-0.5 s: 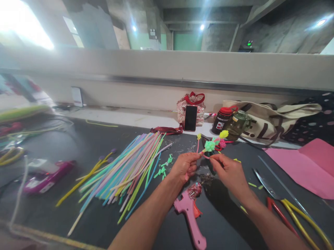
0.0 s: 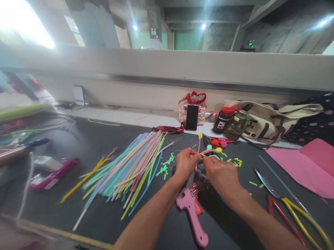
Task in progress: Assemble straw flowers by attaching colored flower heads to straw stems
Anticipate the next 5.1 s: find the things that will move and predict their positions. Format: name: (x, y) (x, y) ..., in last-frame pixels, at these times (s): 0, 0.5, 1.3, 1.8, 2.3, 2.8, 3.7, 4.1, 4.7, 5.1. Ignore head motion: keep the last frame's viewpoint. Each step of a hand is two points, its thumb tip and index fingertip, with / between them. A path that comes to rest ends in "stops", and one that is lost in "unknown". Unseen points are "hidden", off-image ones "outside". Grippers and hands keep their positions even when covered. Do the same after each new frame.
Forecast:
pink-stemmed flower with one yellow and two green heads: (201, 153) (211, 159) (199, 148) (194, 145) (200, 145) (201, 150) (198, 150) (196, 152) stops
left hand: (199, 156)/(197, 159) (206, 161)/(206, 165) (197, 148)/(193, 152) (192, 146)/(191, 148) (199, 152)/(200, 147) (199, 148)/(200, 154) (200, 150)/(197, 150) (186, 140)/(184, 143) (192, 145)/(183, 142) (192, 145)/(184, 143)
right hand: (210, 163)/(207, 164) (210, 150)/(210, 154) (196, 154)/(194, 160) (194, 150)/(189, 153) (200, 146)/(198, 150) (201, 154)/(200, 158) (199, 155)/(197, 155) (198, 157)/(198, 160) (195, 156)/(194, 159) (195, 157)/(194, 159)

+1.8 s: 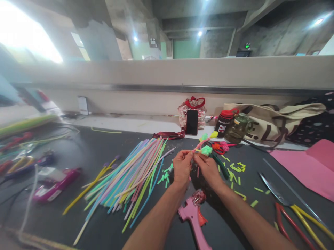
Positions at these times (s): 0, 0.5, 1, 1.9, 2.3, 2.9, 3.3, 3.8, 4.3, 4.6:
pink-stemmed flower with one yellow and two green heads: (195, 151) (200, 151) (201, 156) (198, 156) (197, 158) (196, 160) (196, 160) (197, 156) (196, 156) (197, 159)
left hand: (193, 153)/(192, 154) (199, 158)/(200, 153) (199, 154)/(201, 160) (200, 157)/(198, 157) (186, 146)/(185, 149) (192, 151)/(183, 148) (192, 152)/(184, 150) (197, 155)/(194, 154) (198, 156)/(196, 158) (199, 156)/(196, 157)
right hand: (194, 157)/(190, 160) (201, 152)/(199, 156) (202, 161)/(201, 165) (200, 161)/(198, 161) (199, 163)/(199, 167) (196, 163)/(195, 165) (196, 164)/(195, 166) (199, 162)/(197, 164) stops

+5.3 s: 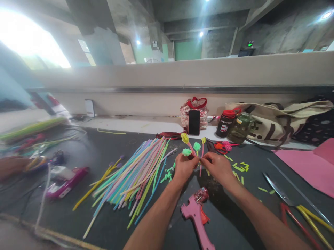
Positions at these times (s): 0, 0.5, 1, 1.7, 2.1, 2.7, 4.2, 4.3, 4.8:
left hand: (198, 160)/(196, 164) (195, 154)/(193, 157) (199, 155)/(196, 156) (198, 154)/(196, 156) (201, 157)/(199, 159) (200, 160)/(199, 162) (200, 158)/(198, 161) (202, 158)/(199, 159) (200, 155)/(199, 157)
right hand: (202, 159)/(204, 163) (196, 164)/(194, 161) (199, 160)/(202, 165) (200, 161)/(202, 167) (203, 165)/(200, 170) (202, 165)/(203, 167) (201, 164)/(201, 170) (201, 162)/(201, 168) (201, 162)/(199, 160)

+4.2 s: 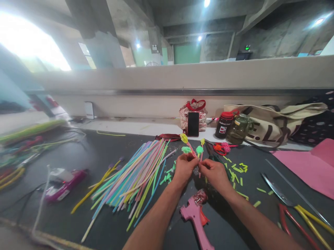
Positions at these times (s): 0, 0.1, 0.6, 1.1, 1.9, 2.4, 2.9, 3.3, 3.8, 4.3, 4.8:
pink-stemmed flower with one yellow and two green heads: (197, 159) (198, 159) (198, 154) (206, 158) (210, 158) (205, 164) (193, 150) (187, 142) (169, 126) (152, 117) (140, 137)
left hand: (199, 160)/(197, 162) (201, 160)/(198, 160) (199, 156)/(198, 159) (204, 160)/(205, 166) (207, 163)/(207, 170) (200, 166)/(199, 174) (190, 153)/(192, 159) (183, 145)/(187, 149) (172, 125)/(174, 131) (154, 121)/(157, 125) (140, 141)/(144, 146)
right hand: (200, 165)/(200, 171) (200, 164)/(200, 169) (200, 163)/(198, 162) (204, 160)/(201, 154) (207, 160)/(205, 157) (205, 168)/(204, 161) (189, 170)/(188, 172) (171, 231)/(168, 218) (176, 209)/(177, 214) (187, 205)/(187, 208) (171, 193)/(168, 193)

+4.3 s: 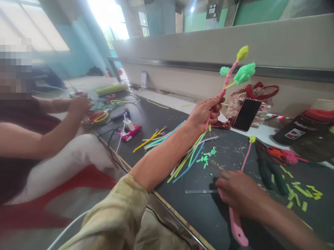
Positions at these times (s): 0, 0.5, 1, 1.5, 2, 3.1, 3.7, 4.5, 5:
pink-stemmed flower with one yellow and two green heads: (223, 91) (199, 111) (189, 119) (190, 120) (192, 120) (258, 132) (272, 142) (270, 145) (269, 148)
single pink pipe cleaner: hidden hidden hidden hidden (201, 132) (285, 155) (291, 163) (300, 196) (292, 197)
left hand: (224, 97)/(226, 101) (199, 115)/(199, 121) (189, 120)/(190, 126) (190, 121)/(192, 128) (191, 123)/(192, 129) (259, 135)/(257, 138) (277, 147)/(271, 148) (270, 149)/(261, 147) (270, 152)/(263, 152)
right hand: (225, 192)/(224, 195) (211, 174)/(207, 172) (203, 138)/(201, 140) (197, 128)/(198, 128) (205, 120)/(204, 121) (283, 156)/(268, 150) (280, 153)/(265, 149) (275, 153)/(266, 147) (274, 152)/(267, 154)

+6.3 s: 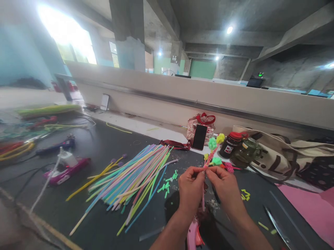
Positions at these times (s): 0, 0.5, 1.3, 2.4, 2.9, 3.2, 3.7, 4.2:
pink-stemmed flower with one yellow and two green heads: (206, 167) (206, 173) (193, 181) (193, 181) (200, 203) (197, 186) (199, 207) (192, 187)
single pink pipe cleaner: (222, 206) (220, 204) (259, 207) (239, 211) (260, 235) (255, 202) (251, 208) (246, 215)
left hand: (204, 173)/(206, 173) (204, 173)/(207, 177) (202, 191)/(201, 187) (197, 183)/(190, 181) (202, 205)/(199, 203) (197, 185)/(195, 184) (199, 208)/(194, 205) (192, 185)/(189, 183)
right hand: (206, 171)/(205, 176) (210, 179)/(208, 183) (208, 186)/(207, 190) (201, 200)/(196, 201) (208, 194)/(208, 198) (205, 192)/(204, 199) (207, 196)/(206, 200) (204, 208)/(198, 209)

